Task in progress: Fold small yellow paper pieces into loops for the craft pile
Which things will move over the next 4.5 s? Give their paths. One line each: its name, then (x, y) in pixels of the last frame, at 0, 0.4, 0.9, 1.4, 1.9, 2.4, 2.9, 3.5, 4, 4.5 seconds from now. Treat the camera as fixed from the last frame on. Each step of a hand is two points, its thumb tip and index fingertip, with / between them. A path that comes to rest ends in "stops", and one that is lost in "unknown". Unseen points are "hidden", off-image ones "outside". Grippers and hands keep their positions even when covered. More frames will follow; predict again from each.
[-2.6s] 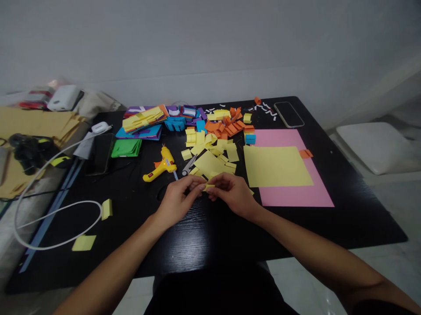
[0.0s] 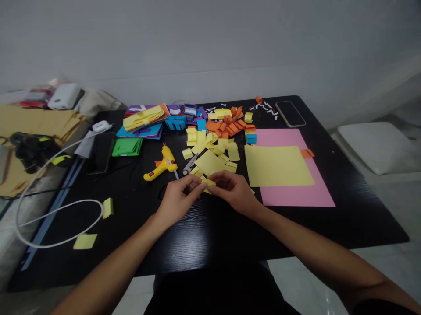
left hand: (207, 185)/(204, 188) (208, 186)/(204, 188) (208, 185)/(205, 187) (207, 187)/(204, 190) (206, 181)/(207, 188) (210, 187)/(206, 191) (205, 186)/(203, 190) (205, 186)/(200, 195) (205, 186)/(199, 197) (163, 168)/(162, 154)
right hand: (207, 189)/(209, 181) (207, 189)/(209, 180) (206, 188)/(208, 186) (205, 187)/(210, 189) (209, 181)/(212, 189) (208, 184)/(210, 188) (205, 189)/(209, 192) (205, 191)/(212, 184) (206, 190)/(209, 181) (210, 180)/(211, 179)

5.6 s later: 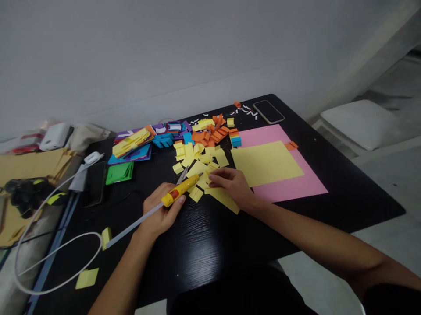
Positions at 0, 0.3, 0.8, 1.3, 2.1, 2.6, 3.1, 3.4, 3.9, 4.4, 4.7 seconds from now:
yellow hot glue gun: (179, 191) (179, 190) (185, 193) (186, 193) (160, 178) (159, 182) stops
small folded yellow paper piece: (205, 178) (205, 178) (206, 177) (206, 177) (208, 178) (204, 195) (198, 194) (197, 195) (197, 194) (200, 194) (201, 195)
left hand: (182, 195)/(182, 196) (182, 193)/(179, 201) (187, 197)/(183, 202) (188, 197)/(183, 203) (157, 188)/(153, 179) (197, 196)/(198, 201) (200, 199)/(196, 206) (200, 199)/(197, 207) (201, 198)/(198, 207) (201, 198)/(197, 207) (204, 203)/(202, 203)
right hand: (207, 177)/(211, 175) (207, 177)/(210, 175) (209, 175)/(211, 173) (208, 175)/(210, 172) (205, 182)/(212, 178) (199, 201)/(207, 189) (201, 198)/(205, 186) (201, 199)/(205, 188) (200, 195)/(203, 194) (203, 193)/(204, 192) (202, 197)/(204, 192)

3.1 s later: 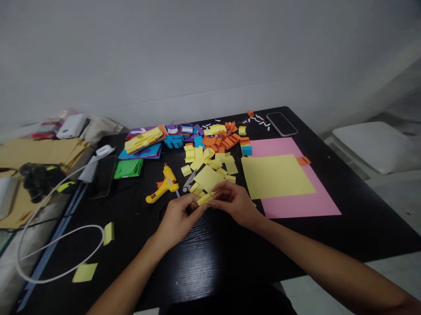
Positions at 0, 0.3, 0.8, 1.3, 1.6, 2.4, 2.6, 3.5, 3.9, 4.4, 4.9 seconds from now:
yellow hot glue gun: (167, 182) (167, 182) (167, 182) (167, 182) (167, 182) (171, 181) (176, 186) (191, 198) (191, 202) (172, 179) (168, 175)
small folded yellow paper piece: (205, 199) (204, 200) (204, 199) (207, 199) (207, 201) (212, 189) (213, 187) (214, 187) (216, 185) (215, 186) (213, 196)
left hand: (207, 204)/(202, 211) (207, 204)/(202, 213) (207, 203)/(203, 212) (207, 203)/(202, 213) (210, 210)/(208, 209) (164, 189)/(163, 180) (175, 191)/(176, 185) (190, 201)/(186, 210) (191, 203)/(186, 214) (169, 188)/(169, 179) (181, 190)/(184, 185)
right hand: (208, 204)/(213, 192) (208, 204)/(213, 194) (207, 201)/(210, 200) (210, 199)/(211, 198) (209, 203)/(211, 198) (212, 191)/(216, 188) (214, 186)/(218, 185) (215, 186)/(218, 185) (217, 183)/(220, 182) (217, 184)/(220, 182) (207, 206)/(224, 193)

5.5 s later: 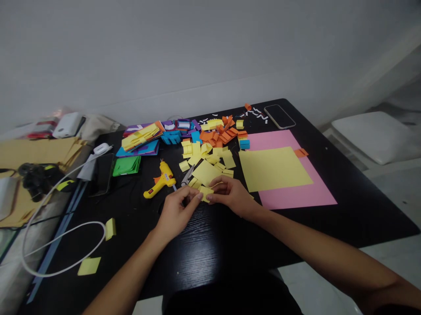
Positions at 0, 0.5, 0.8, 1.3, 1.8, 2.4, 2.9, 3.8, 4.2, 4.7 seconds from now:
small folded yellow paper piece: (206, 193) (205, 192) (205, 193) (203, 194) (204, 195) (203, 194) (203, 192) (200, 208) stops
yellow paper rectangle: hidden hidden hidden hidden hidden hidden hidden hidden (216, 187) (211, 202)
left hand: (201, 194)/(200, 201) (203, 194)/(201, 202) (204, 193)/(201, 201) (205, 193)/(202, 200) (204, 195)/(201, 202) (203, 194)/(196, 205) (201, 193)/(198, 203) (197, 194)/(199, 195) (198, 193)/(200, 194) (208, 198)/(205, 192)
right hand: (205, 200)/(209, 188) (204, 199)/(207, 190) (203, 199)/(208, 199) (202, 198)/(209, 203) (202, 198)/(209, 201) (203, 197)/(207, 203) (205, 196)/(207, 199) (215, 189)/(213, 180) (217, 181)/(213, 183) (207, 193)/(215, 187)

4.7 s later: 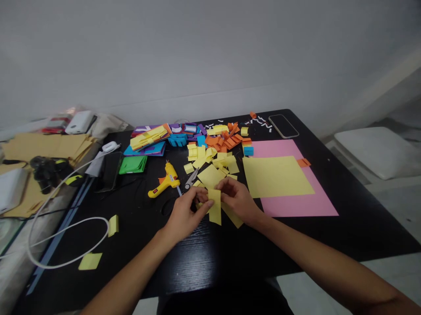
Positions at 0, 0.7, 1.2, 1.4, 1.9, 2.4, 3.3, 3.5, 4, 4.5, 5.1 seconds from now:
yellow paper rectangle: (214, 206) (210, 201) (208, 198) (207, 196) (210, 192) (208, 190) (208, 189) (208, 190) (207, 189) (212, 182) (207, 191)
left hand: (211, 202)/(208, 195) (211, 201)/(207, 192) (210, 199)/(204, 197) (208, 197)/(202, 196) (202, 197)/(206, 194) (203, 199)/(204, 195) (205, 196)/(199, 194) (204, 196)/(197, 183) (206, 199)/(202, 183) (205, 202)/(204, 180) (203, 194)/(195, 176)
right hand: (211, 196)/(219, 191) (208, 203)/(212, 195) (210, 199)/(218, 194) (211, 199)/(216, 192) (216, 193)/(215, 194) (215, 199)/(213, 193) (210, 200)/(215, 198) (210, 199)/(214, 182) (212, 198)/(213, 178) (224, 178)/(212, 182) (216, 191)/(210, 182)

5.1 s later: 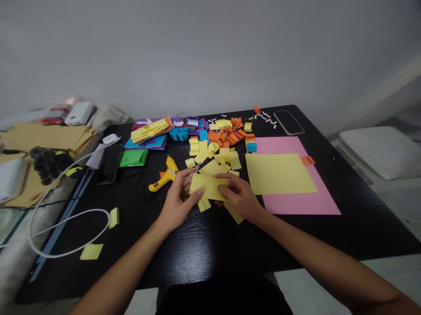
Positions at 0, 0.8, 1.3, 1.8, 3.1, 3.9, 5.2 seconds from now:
yellow paper rectangle: (208, 186) (205, 188) (207, 195) (210, 197) (209, 192) stops
left hand: (204, 189)/(197, 171) (201, 186)/(197, 180) (204, 188)/(197, 181) (213, 201)/(214, 196) (210, 193)/(207, 208) (207, 193)/(208, 189) (208, 193)/(206, 189)
right hand: (217, 186)/(212, 178) (213, 192)/(212, 187) (210, 202)/(207, 191) (216, 194)/(211, 194) (216, 193)/(212, 187) (211, 194)/(210, 190) (211, 193)/(215, 192)

